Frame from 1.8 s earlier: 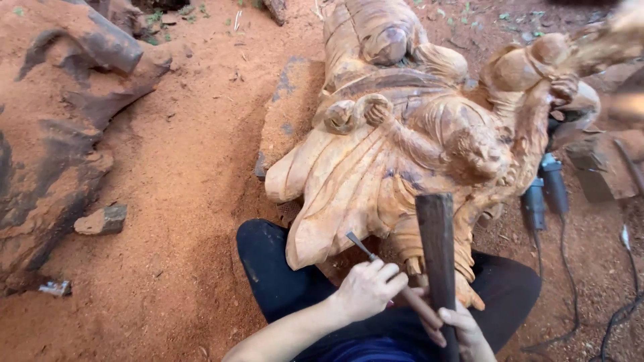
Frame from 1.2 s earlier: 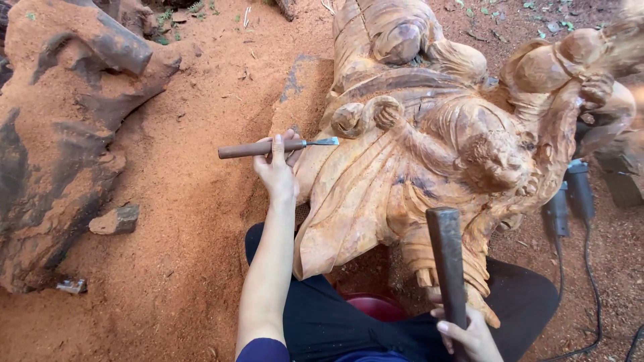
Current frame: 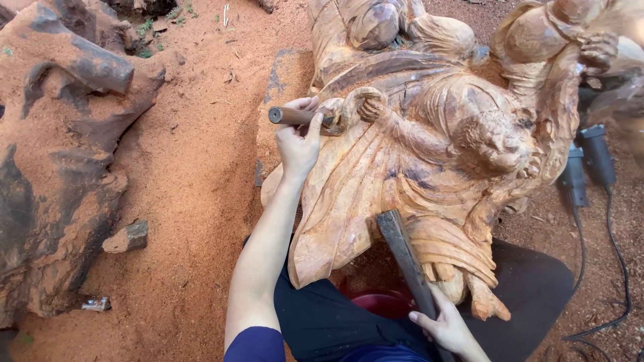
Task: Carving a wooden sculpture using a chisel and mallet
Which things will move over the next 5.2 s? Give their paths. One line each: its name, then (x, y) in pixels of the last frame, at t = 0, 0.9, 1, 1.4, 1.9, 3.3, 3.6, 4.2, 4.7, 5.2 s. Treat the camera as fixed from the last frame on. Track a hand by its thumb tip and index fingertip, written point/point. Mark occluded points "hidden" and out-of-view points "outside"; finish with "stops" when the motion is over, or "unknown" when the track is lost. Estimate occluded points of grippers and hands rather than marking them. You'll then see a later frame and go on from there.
dark wooden club mallet: (413, 277) (336, 133) (360, 140) (368, 138) (336, 125) (457, 227) (568, 241) (598, 261) (575, 219) (576, 244)
wooden-handled chisel: (305, 119) hidden hidden hidden hidden (342, 110) (427, 134) (401, 123) (397, 127) (389, 133)
left hand: (321, 115)/(310, 102) (325, 127)/(328, 127) (324, 130)/(327, 130) (319, 126)/(310, 129) (330, 144)/(322, 150) (371, 90)/(359, 104) (466, 118)/(451, 134) (438, 112)/(429, 116) (429, 124)/(420, 127) (417, 124)/(408, 136)
right hand: (410, 312)/(417, 280) (384, 178)/(391, 147) (392, 175)/(397, 148) (406, 178)/(407, 146) (402, 154)/(407, 147) (445, 257)/(458, 245) (483, 287)/(484, 268) (540, 254)/(554, 240) (505, 214)/(519, 210) (514, 228)/(529, 230)

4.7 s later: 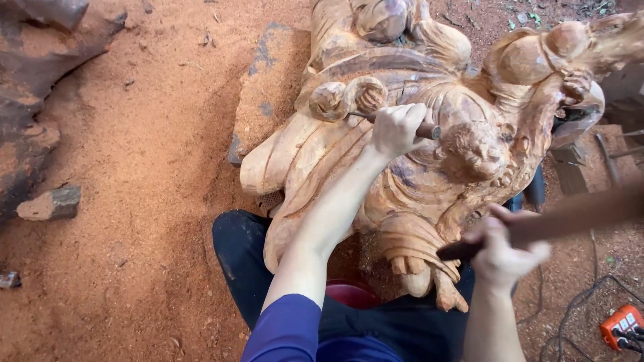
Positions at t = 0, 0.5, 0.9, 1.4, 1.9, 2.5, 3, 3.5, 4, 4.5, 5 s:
dark wooden club mallet: (548, 226) (551, 248) (517, 182) (531, 175) (538, 175) (542, 228) (453, 157) (471, 157) (500, 240) (477, 272) (468, 270)
wooden-handled chisel: (396, 123) (390, 126) (390, 127) (381, 130) (381, 128) (380, 127) (378, 124) (373, 123) (407, 181) (331, 149) (398, 164)
left hand: (427, 124)/(419, 126) (420, 122)/(409, 132) (419, 125)/(409, 132) (414, 130)/(403, 137) (411, 125)/(401, 133) (406, 122)/(397, 132) (412, 127)/(396, 135) (397, 117)/(387, 127) (447, 183)/(432, 186) (282, 98)/(290, 126) (416, 180)/(401, 176)
right hand: (487, 217)/(501, 214) (498, 229)/(512, 233) (443, 223)/(454, 218) (467, 225)/(474, 219) (473, 214)/(478, 219) (458, 208)/(466, 217) (456, 205)/(465, 198) (459, 207)/(475, 202) (470, 284)/(476, 274) (454, 313)/(460, 309) (454, 311)/(458, 313)

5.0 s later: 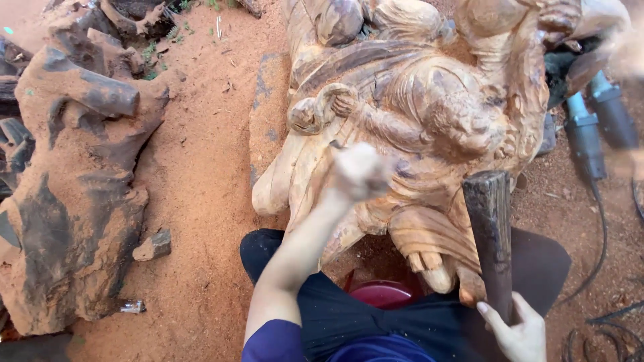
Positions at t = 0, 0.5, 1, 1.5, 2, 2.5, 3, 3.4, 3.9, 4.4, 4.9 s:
dark wooden club mallet: (495, 256) (509, 246) (417, 185) (458, 207) (466, 183) (514, 151) (425, 118) (433, 116) (499, 163) (435, 138) (468, 155)
wooden-handled chisel: (357, 166) (352, 143) (353, 144) (372, 142) (364, 133) (364, 124) (349, 112) (357, 113) (358, 115) (351, 137) (343, 145)
left hand: (374, 178)/(369, 175) (390, 136)/(375, 149) (388, 147)/(374, 154) (414, 133)/(394, 143) (402, 121)/(385, 132) (400, 109)/(390, 115) (374, 95)/(368, 97) (389, 106)/(374, 102) (398, 105)/(378, 97) (389, 134)/(376, 133) (373, 150)/(370, 151)
right hand: (481, 304)/(490, 306) (483, 297)/(489, 289) (413, 230)/(431, 228) (425, 260)/(425, 254) (422, 239)/(425, 235) (466, 211)/(477, 197) (420, 180)/(437, 174) (422, 178)/(427, 172) (437, 178)/(435, 181) (435, 193)/(445, 190) (428, 211)/(432, 203)

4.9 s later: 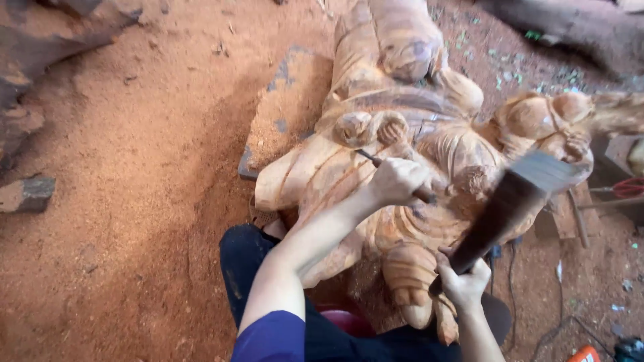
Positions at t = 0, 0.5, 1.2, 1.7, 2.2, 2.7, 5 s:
dark wooden club mallet: (491, 221) (463, 247) (428, 215) (396, 305) (382, 308) (381, 309) hidden
wooden-handled chisel: (395, 175) (394, 187) (373, 181) outside (468, 334) hidden (400, 338)
left hand: (428, 190)/(419, 190) (427, 203)/(419, 201) (386, 180)/(386, 187) outside outside/(464, 349) unknown
right hand: (440, 257)/(443, 251) (432, 261)/(441, 260) (433, 265)/(449, 266) (395, 356)/(398, 349) (379, 352)/(384, 339) (380, 355)/(384, 336) unknown

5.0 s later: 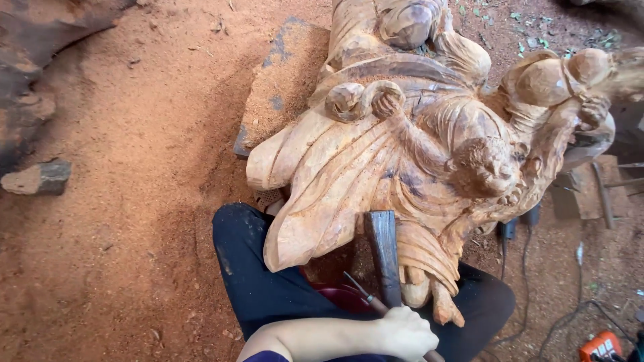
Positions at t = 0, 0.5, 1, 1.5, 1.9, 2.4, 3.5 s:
dark wooden club mallet: hidden hidden (467, 271) (547, 284) (567, 265) (542, 164) (544, 233)
wooden-handled chisel: (392, 318) (395, 319) (442, 288) (415, 129) (418, 118) (421, 115) (336, 114)
left hand: (429, 359)/(422, 350) (422, 361)/(423, 348) (489, 322)/(471, 309) (463, 127)/(446, 133) (464, 108)/(453, 111) (457, 110)/(448, 112) (356, 98)/(347, 106)

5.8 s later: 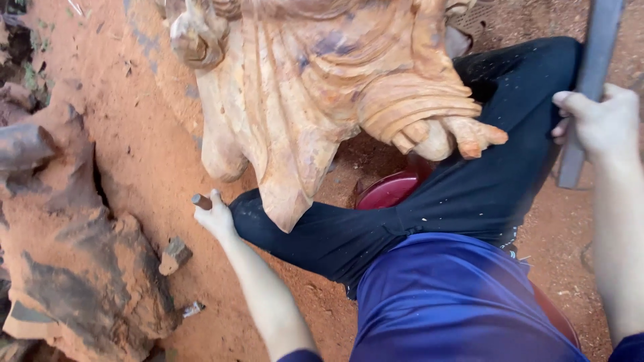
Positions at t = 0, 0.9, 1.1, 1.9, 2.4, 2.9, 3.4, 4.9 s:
dark wooden club mallet: (592, 80) outside outside outside outside outside outside (640, 132)
wooden-handled chisel: (206, 204) (476, 91) (492, 41) (476, 20) (473, 18) (468, 26) (464, 22) (426, 96)
left hand: (209, 197)/(214, 207) (581, 100)/(564, 60) (594, 35)/(571, 7) outside outside outside outside (472, 108)/(469, 104)
right hand: (546, 99)/(559, 111) (634, 142)/outside outside (623, 59)/outside (619, 63)/(626, 40) (601, 74)/(596, 57) (586, 77)/(586, 55) (552, 188)/(556, 170)

